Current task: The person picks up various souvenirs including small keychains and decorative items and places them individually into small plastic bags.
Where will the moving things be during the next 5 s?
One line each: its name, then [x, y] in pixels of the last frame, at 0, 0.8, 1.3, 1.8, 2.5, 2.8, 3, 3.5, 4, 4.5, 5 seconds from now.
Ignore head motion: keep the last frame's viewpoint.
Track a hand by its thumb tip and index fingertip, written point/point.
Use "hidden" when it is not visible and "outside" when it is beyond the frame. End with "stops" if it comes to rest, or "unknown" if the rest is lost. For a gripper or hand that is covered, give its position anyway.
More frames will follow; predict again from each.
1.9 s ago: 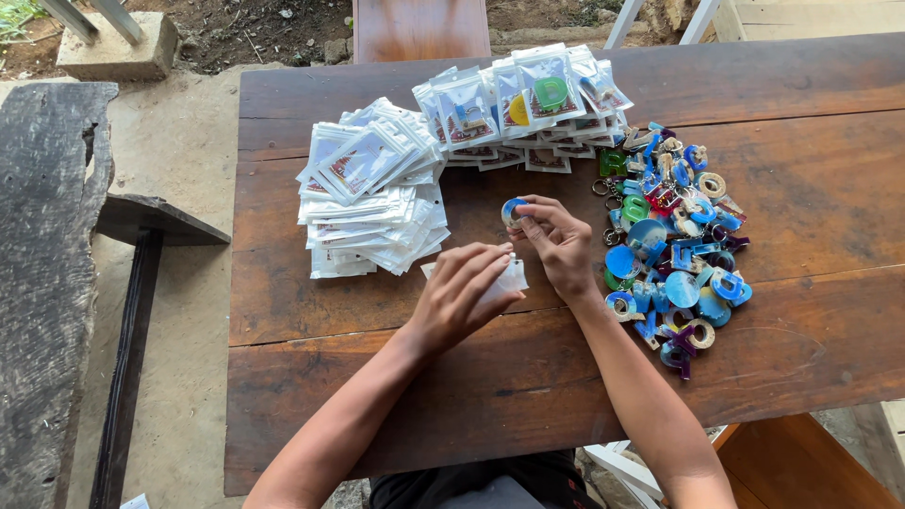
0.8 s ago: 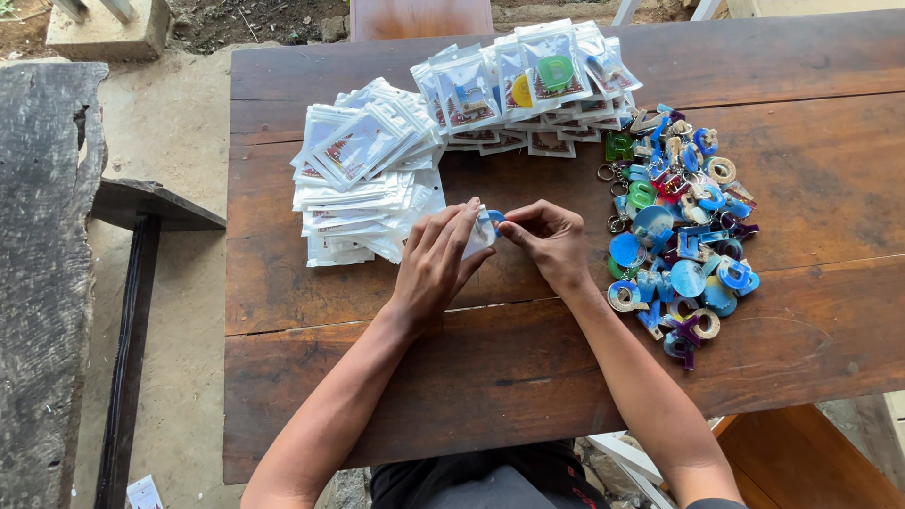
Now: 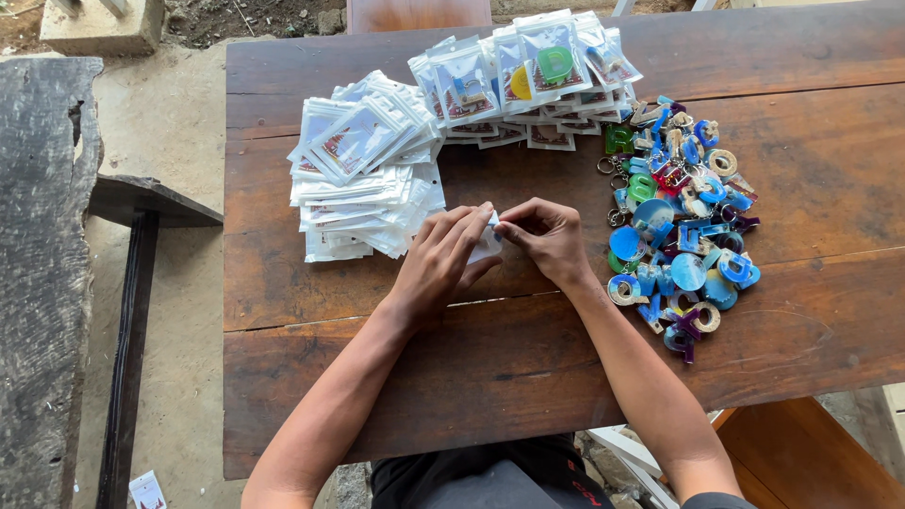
small white plastic bag with clear front: [472, 239] [472, 240] [470, 241] [473, 243] [467, 221] stops
left hand: [498, 255]/[491, 206] [500, 258]/[488, 205] [498, 257]/[486, 203] [501, 262]/[488, 203] [465, 230]/[482, 209] [463, 229]/[480, 209] [465, 231]/[483, 212] [465, 231]/[485, 213] [468, 232]/[486, 215] stops
right hand: [493, 226]/[497, 217] [495, 227]/[494, 220] [494, 233]/[488, 221] [492, 233]/[483, 221] [500, 219]/[496, 210] [499, 220]/[491, 210] [501, 222]/[495, 210] [500, 220]/[496, 214] [501, 222]/[498, 216] [504, 229]/[510, 224] [501, 229]/[511, 230]

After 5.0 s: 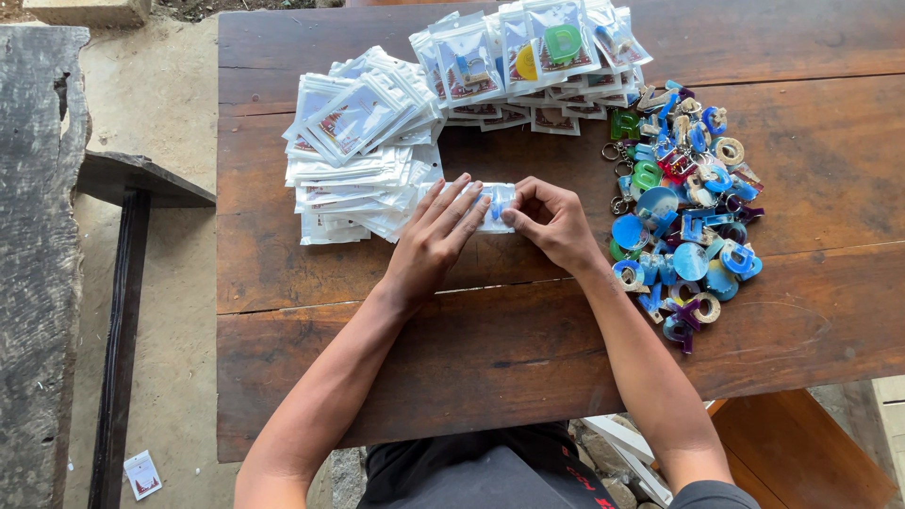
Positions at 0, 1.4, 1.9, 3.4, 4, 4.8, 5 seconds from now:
blue letter C keychain: [492, 212] [490, 215] [487, 209] [482, 219] [479, 220] [467, 221] [467, 223]
left hand: [473, 219]/[492, 199] [477, 224]/[498, 205] [504, 241]/[492, 185] [494, 242]/[480, 216] [496, 241]/[482, 214] [502, 241]/[457, 165] [505, 245]/[451, 165]
right hand: [503, 214]/[512, 216] [498, 217]/[510, 215] [503, 213]/[500, 208] [530, 221]/[497, 209] [529, 221]/[502, 218] [532, 225]/[485, 220] [524, 227]/[482, 221]

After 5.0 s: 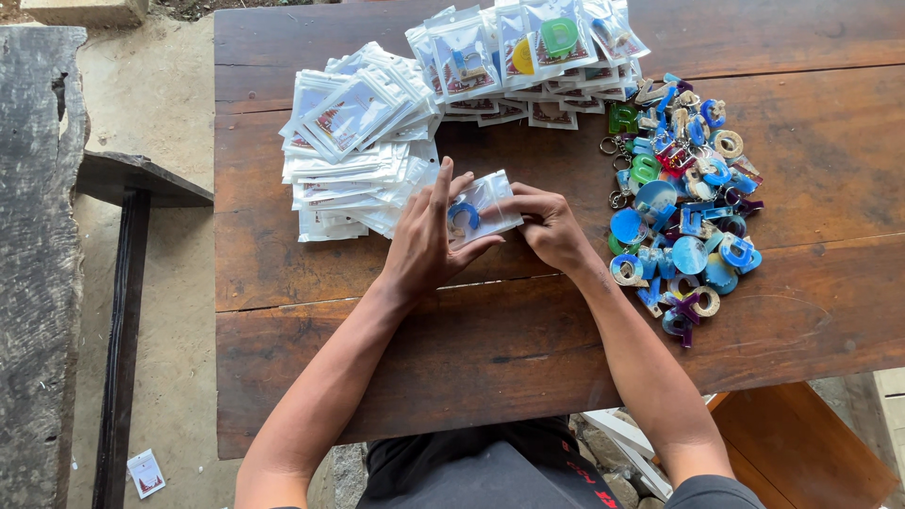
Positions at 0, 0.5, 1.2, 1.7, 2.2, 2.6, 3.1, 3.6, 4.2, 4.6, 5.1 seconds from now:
blue letter C keychain: [464, 218] [461, 221] [504, 204] [510, 212] [495, 215] [489, 225] [493, 229] [481, 218] [493, 233] [486, 254] [486, 261]
small white plastic bag with clear front: [474, 211] [475, 214] [511, 195] [519, 195] [499, 198] [494, 208] [499, 211] [479, 195] [496, 217] [486, 236] [486, 244]
left hand: [502, 239]/[447, 160] [501, 239]/[447, 163] [500, 248]/[465, 170] [489, 232]/[478, 178] [476, 219]/[470, 167] [471, 209]/[465, 166] [480, 217]/[473, 222] [469, 207]/[463, 207] [491, 227]/[475, 225] [472, 212]/[469, 221] [475, 214]/[470, 226]
right hand: [522, 222]/[479, 216] [516, 230]/[474, 220] [533, 185]/[521, 175] [527, 178]/[541, 155] [500, 189]/[494, 196] [490, 202]/[489, 202] [496, 202]/[498, 207] [483, 210]/[486, 210] [509, 188]/[504, 208] [490, 210]/[494, 216] [491, 217]/[488, 215]

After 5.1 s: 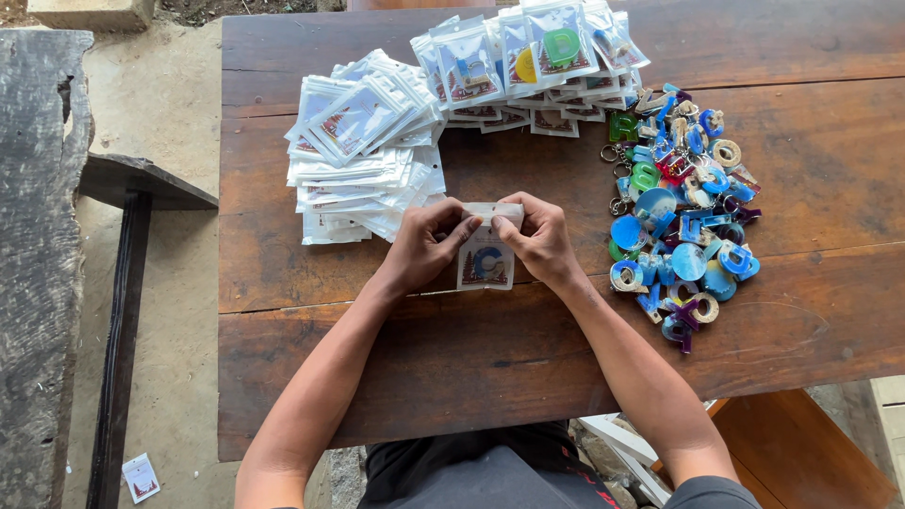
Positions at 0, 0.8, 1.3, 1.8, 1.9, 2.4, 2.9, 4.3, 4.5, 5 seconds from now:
blue letter C keychain: [488, 263] [504, 245] [488, 238] [471, 241] [472, 244] [472, 250] [481, 226] [487, 205] [478, 198] [460, 189]
small white plastic bag with clear front: [488, 246] [497, 230] [482, 223] [465, 224] [468, 227] [471, 233] [483, 209] [489, 187] [484, 181] [467, 173]
left hand: [477, 217]/[472, 228] [475, 209]/[470, 237] [452, 200]/[457, 237] [438, 191]/[448, 230] [442, 195]/[446, 231] [452, 199]/[447, 234] [470, 206]/[471, 236] [471, 202]/[471, 215] [455, 195]/[460, 195] [433, 185]/[444, 187]
right hand: [493, 220]/[490, 218] [514, 191]/[506, 205] [507, 189]/[496, 205] [487, 206]/[486, 221] [484, 208]/[485, 220] [486, 214]/[502, 241] [504, 193]/[503, 227] [514, 189]/[503, 209] [504, 197]/[497, 210] [500, 201]/[493, 197]

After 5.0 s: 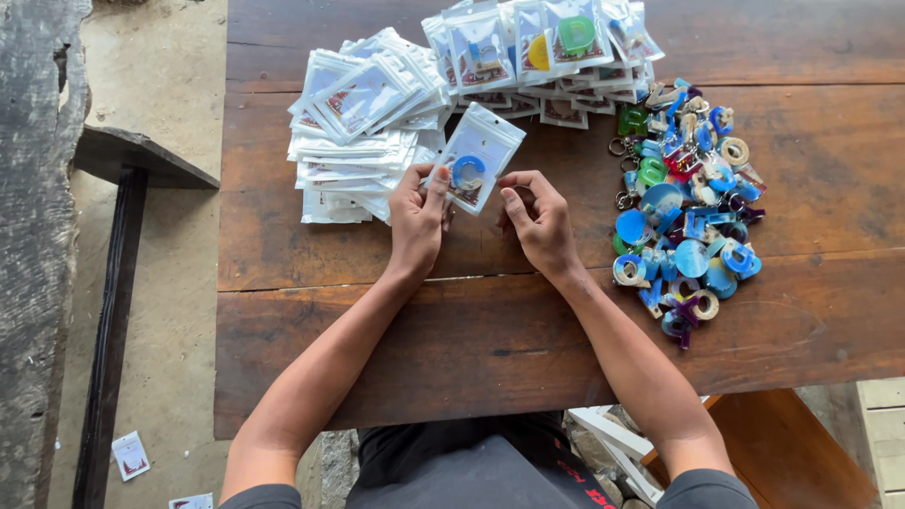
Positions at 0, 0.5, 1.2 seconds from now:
right hand: [507, 188]/[500, 184] [492, 201]/[487, 208] [475, 218]/[485, 233]

